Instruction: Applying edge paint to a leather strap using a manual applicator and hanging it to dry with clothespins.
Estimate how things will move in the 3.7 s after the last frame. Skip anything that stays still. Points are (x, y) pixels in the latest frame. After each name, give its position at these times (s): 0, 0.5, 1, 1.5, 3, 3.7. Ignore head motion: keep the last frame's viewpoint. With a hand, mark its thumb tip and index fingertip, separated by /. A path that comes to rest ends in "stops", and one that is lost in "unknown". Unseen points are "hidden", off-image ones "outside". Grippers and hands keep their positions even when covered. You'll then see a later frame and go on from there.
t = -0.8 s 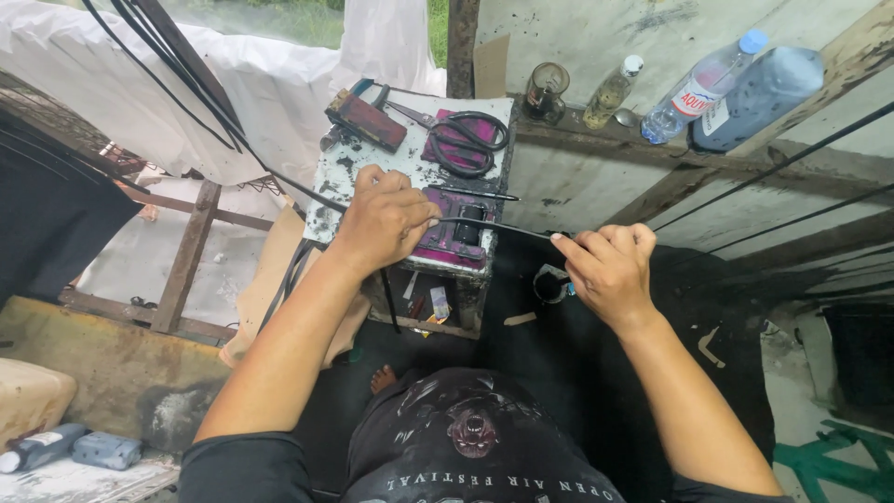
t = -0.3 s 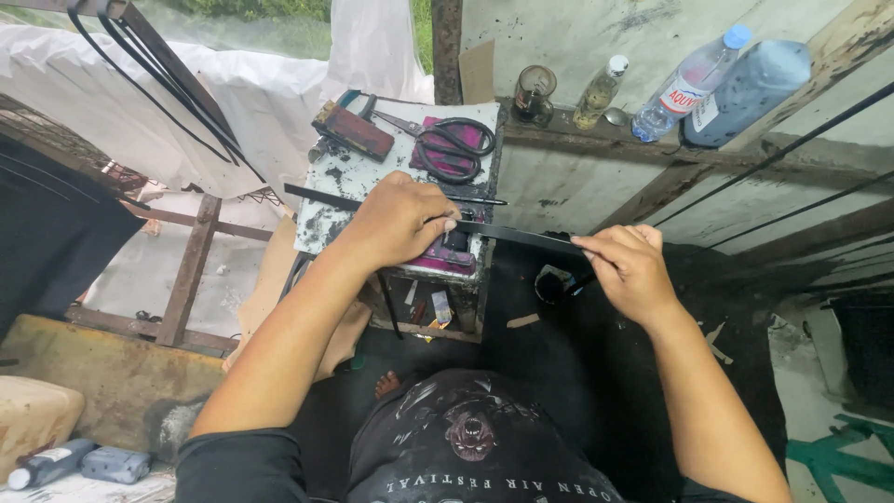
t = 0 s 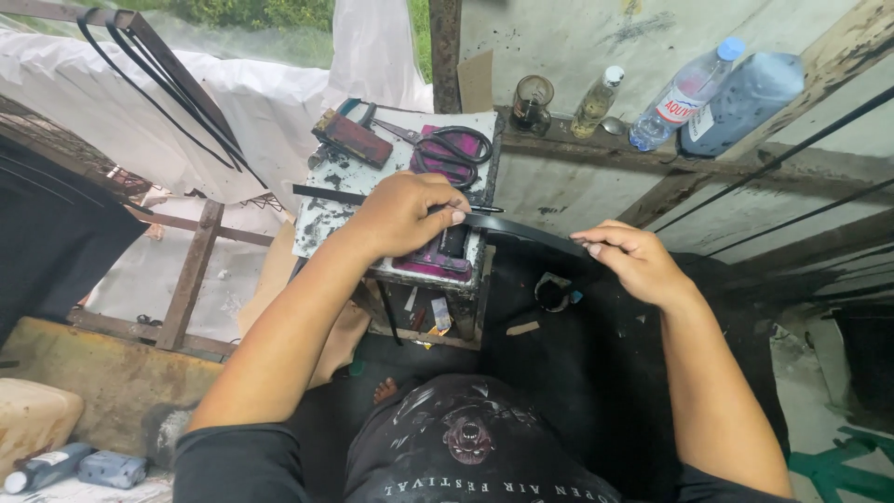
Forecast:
black leather strap: (528, 235) (504, 224) (443, 226) (467, 230) (514, 232) (515, 238)
left hand: (462, 216)/(465, 211) (426, 210)/(438, 204) (351, 216)/(351, 209) (377, 216)/(377, 210) (415, 220)/(419, 217) (420, 220)/(423, 215)
right hand: (593, 250)/(577, 242) (544, 233)/(528, 220) (505, 235)/(484, 231) (529, 238)/(509, 236) (606, 254)/(575, 246) (599, 263)/(574, 254)

